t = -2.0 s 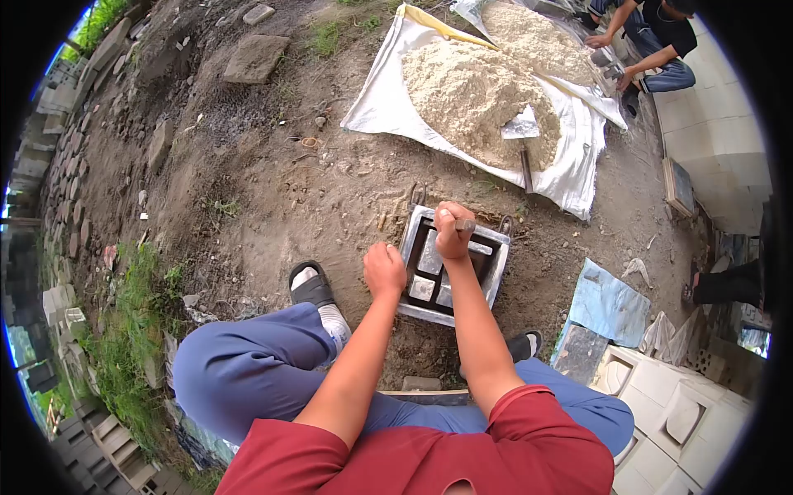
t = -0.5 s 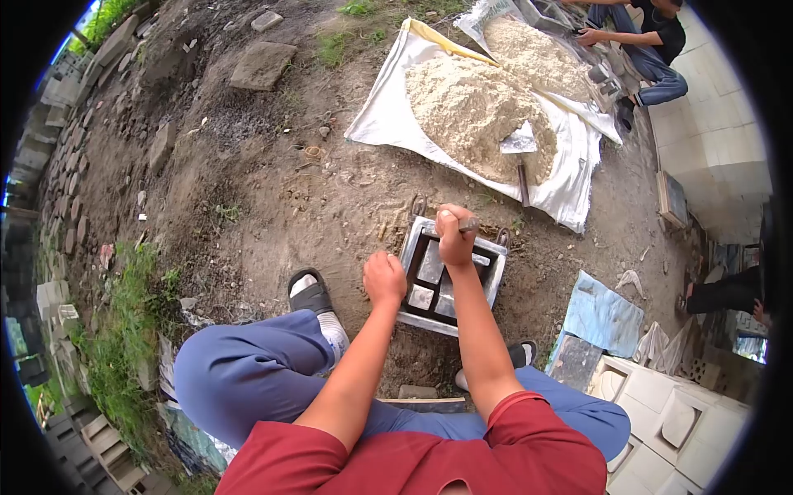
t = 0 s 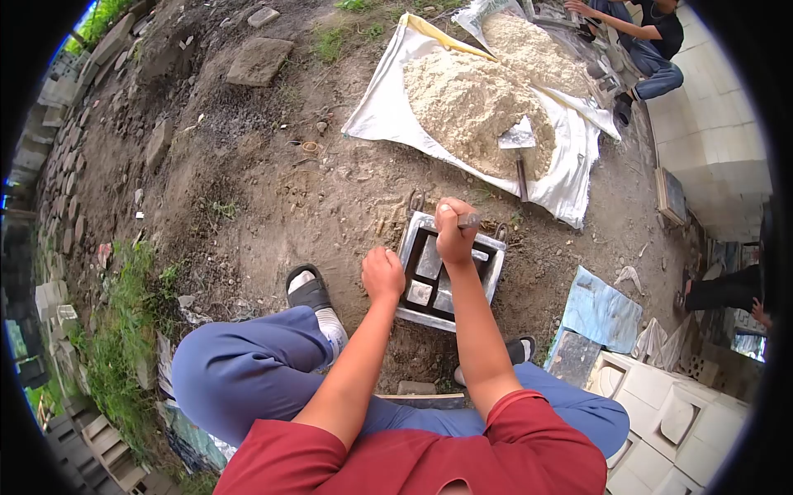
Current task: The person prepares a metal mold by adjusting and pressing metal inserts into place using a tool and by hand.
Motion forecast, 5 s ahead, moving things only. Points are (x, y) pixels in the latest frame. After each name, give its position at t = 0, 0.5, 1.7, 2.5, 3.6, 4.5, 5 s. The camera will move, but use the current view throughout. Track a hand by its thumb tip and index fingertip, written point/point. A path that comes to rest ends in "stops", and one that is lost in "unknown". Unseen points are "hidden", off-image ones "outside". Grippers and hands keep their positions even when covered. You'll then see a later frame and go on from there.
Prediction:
wooden-handled metal scraper tool: (466, 222) (466, 240) (467, 219) (476, 233) (446, 217) (448, 227) (452, 224)
right hand: (442, 208)/(444, 222) (443, 219)/(447, 233) (444, 203)/(445, 222) (524, 217)/(483, 216) (449, 221)/(432, 229) (452, 234)/(437, 232) (455, 226)/(437, 232)

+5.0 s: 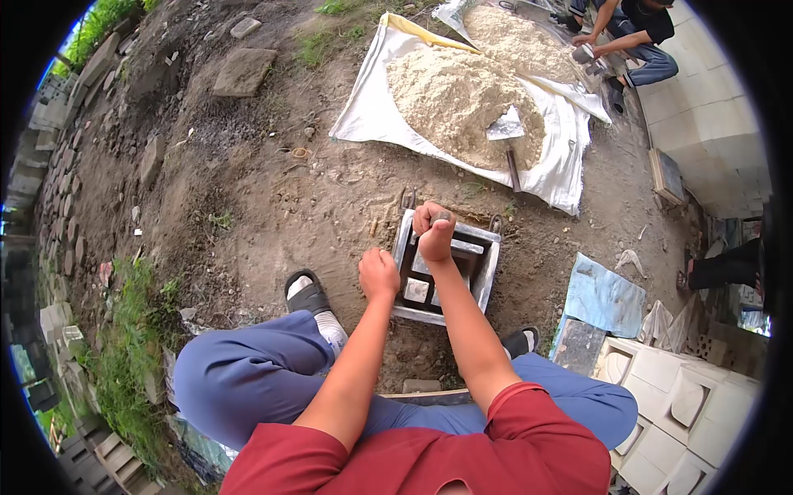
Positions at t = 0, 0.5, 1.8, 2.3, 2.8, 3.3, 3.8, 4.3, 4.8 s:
wooden-handled metal scraper tool: (441, 219) (427, 210) (435, 216) (446, 207) (430, 211) (440, 213) (445, 231) (445, 223) (440, 231)
right hand: (443, 221)/(428, 228) (424, 213)/(417, 223) (427, 220)/(419, 227) (444, 215)/(431, 226) (424, 215)/(418, 227) (434, 218)/(426, 228) (440, 238)/(429, 244) (424, 201)/(425, 227) (417, 213)/(421, 238)

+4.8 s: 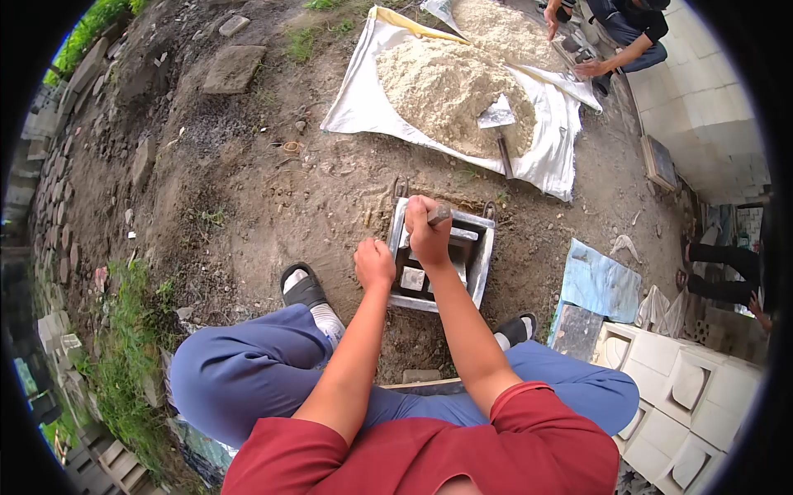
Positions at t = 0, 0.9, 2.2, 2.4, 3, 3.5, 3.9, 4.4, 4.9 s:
wooden-handled metal scraper tool: (435, 217) (427, 243) (434, 242) (423, 229) (411, 259) (419, 248) (433, 235) (433, 240) (419, 245)
right hand: (411, 199)/(416, 224) (402, 225)/(409, 243) (408, 227)/(412, 246) (401, 213)/(405, 236) (393, 240)/(398, 253) (397, 234)/(405, 249) (410, 216)/(416, 237) (411, 221)/(415, 244) (395, 230)/(403, 246)

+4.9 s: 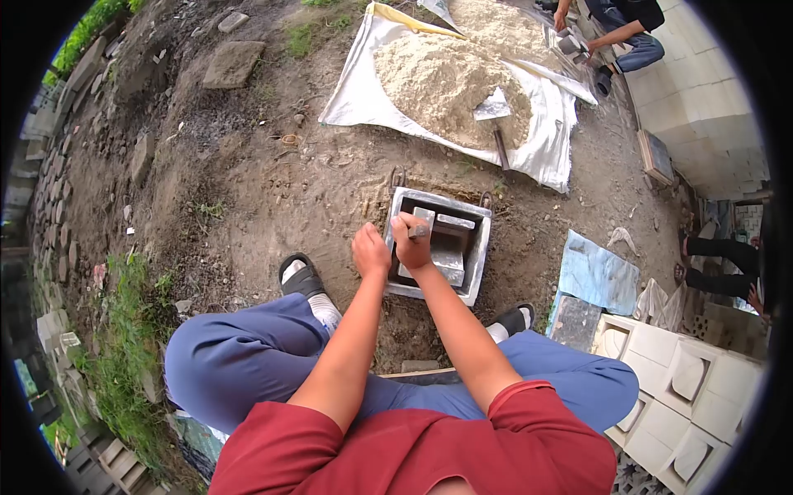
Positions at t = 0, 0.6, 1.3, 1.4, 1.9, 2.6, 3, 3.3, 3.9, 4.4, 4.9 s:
wooden-handled metal scraper tool: (416, 231) (426, 224) (436, 209) (420, 211) (422, 212) (424, 230) (422, 224) (407, 219) (420, 234) (416, 227) (411, 227)
right hand: (393, 217)/(401, 232) (402, 209)/(408, 229) (407, 194)/(414, 214) (396, 198)/(405, 214) (398, 199)/(404, 216) (400, 212)/(407, 233) (396, 212)/(403, 229) (385, 212)/(398, 228) (432, 189)/(436, 218) (427, 188)/(425, 211) (422, 191)/(421, 213)

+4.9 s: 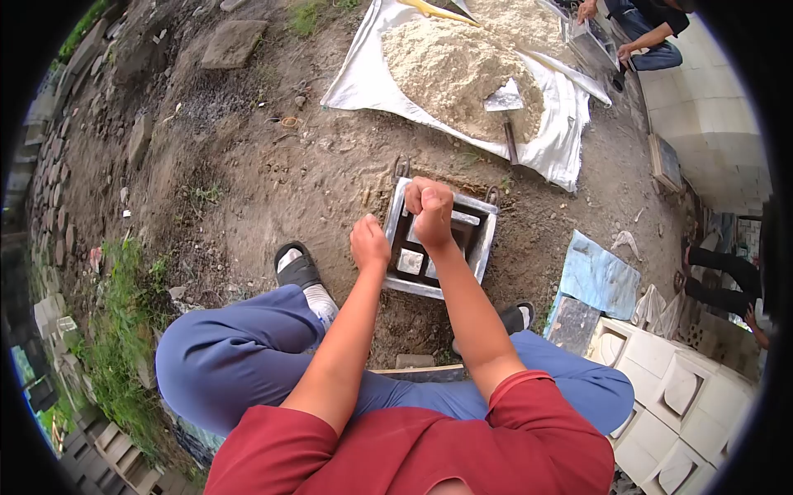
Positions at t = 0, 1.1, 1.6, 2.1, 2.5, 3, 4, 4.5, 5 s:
right hand: (428, 188)/(425, 210) (437, 178)/(430, 206) (444, 188)/(434, 215) (421, 176)/(419, 200) (425, 171)/(424, 199) (428, 165)/(427, 192) (430, 171)/(425, 198) (431, 179)/(427, 207) (427, 192)/(424, 218)

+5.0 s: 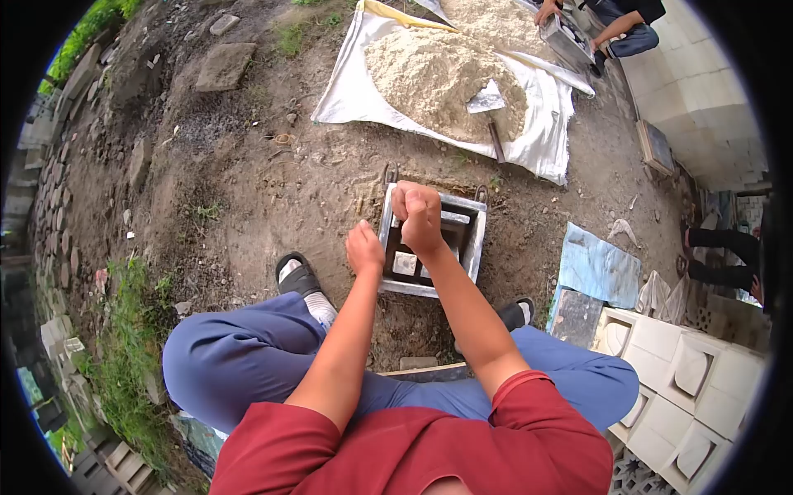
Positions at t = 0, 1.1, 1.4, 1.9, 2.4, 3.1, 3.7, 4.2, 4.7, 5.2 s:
wooden-handled metal scraper tool: (398, 223) (403, 228) (403, 229) (400, 220) (405, 219) (401, 223) (395, 231) (389, 237) (400, 226) (401, 235)
right hand: (408, 190)/(409, 215) (408, 195)/(409, 216) (412, 196)/(413, 220) (401, 201)/(404, 222) (415, 182)/(417, 206) (416, 187)/(413, 213) (403, 206)/(404, 227) (392, 207)/(395, 229) (405, 182)/(406, 210) (408, 195)/(411, 220)

